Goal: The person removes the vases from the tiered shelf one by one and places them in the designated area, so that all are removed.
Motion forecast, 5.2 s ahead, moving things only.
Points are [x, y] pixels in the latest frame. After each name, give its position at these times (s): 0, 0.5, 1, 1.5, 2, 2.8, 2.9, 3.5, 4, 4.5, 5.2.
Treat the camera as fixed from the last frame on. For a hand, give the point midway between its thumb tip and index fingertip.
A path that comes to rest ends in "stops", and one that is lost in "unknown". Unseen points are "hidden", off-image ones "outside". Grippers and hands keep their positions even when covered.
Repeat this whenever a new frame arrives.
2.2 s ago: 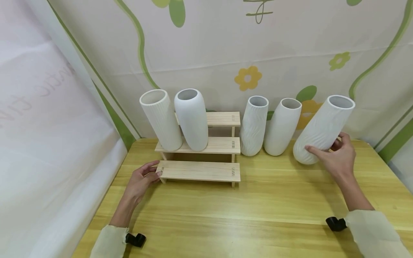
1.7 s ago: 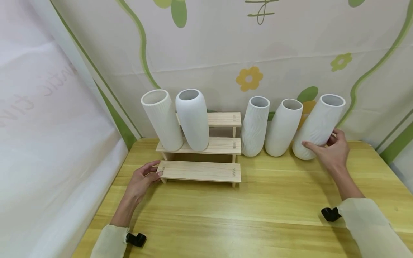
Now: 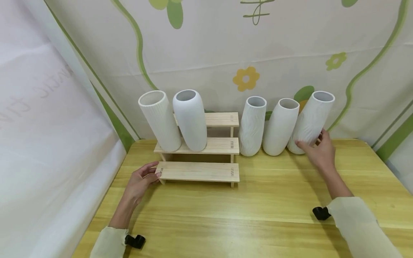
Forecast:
smooth white vase with rounded shoulders: [191, 120] [191, 120] [191, 120] [191, 120] [191, 120] [191, 120] [191, 120] [191, 120] [190, 120] [191, 120] [205, 124]
right hand: [311, 133] [310, 145] [288, 146] [260, 144] [243, 138] [217, 129] [216, 128] [202, 128] [193, 128] [192, 128] [206, 132]

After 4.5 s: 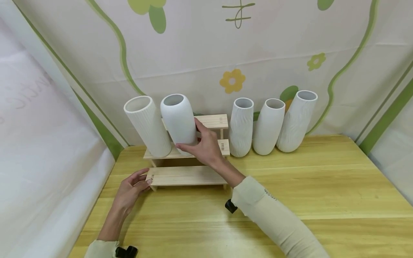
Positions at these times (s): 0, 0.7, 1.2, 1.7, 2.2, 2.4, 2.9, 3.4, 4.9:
smooth white vase with rounded shoulders: [180, 124] [194, 127] [207, 129] [216, 130] [225, 133] [229, 134] [236, 141] [247, 146] [262, 148]
right hand: [181, 132] [195, 135] [207, 138] [216, 138] [226, 141] [229, 142] [235, 150] [247, 155] [262, 154]

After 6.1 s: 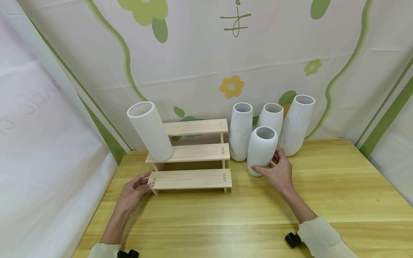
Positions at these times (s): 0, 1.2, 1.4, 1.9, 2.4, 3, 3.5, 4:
right hand: [262, 157] [262, 156] [264, 155] [274, 145] [260, 149] [229, 144] [204, 143] [182, 141]

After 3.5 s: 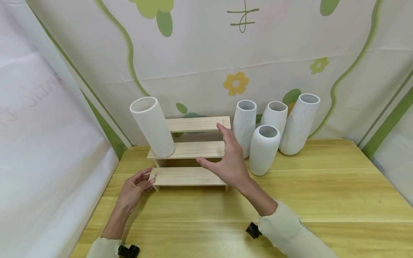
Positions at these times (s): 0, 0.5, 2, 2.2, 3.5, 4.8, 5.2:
ribbed white cylindrical vase: [153, 128] [153, 128] [152, 128] [153, 128] [170, 128] [197, 130] [205, 131]
right hand: [207, 141] [185, 138] [152, 130] [153, 130] [171, 130] [197, 135] [204, 136]

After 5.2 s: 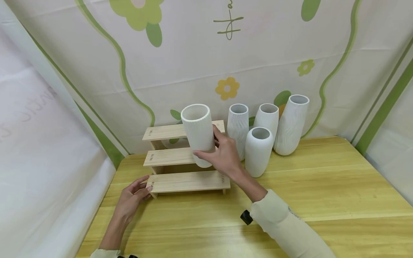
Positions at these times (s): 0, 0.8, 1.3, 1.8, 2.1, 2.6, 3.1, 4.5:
ribbed white cylindrical vase: [199, 135] [211, 137] [217, 137] [223, 140] [226, 143] [234, 146] [245, 149] [285, 149]
right hand: [198, 140] [210, 140] [215, 142] [222, 144] [225, 147] [234, 152] [245, 154] [283, 156]

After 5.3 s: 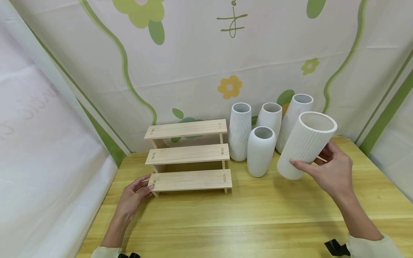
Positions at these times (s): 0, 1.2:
ribbed white cylindrical vase: [305, 145] [295, 146]

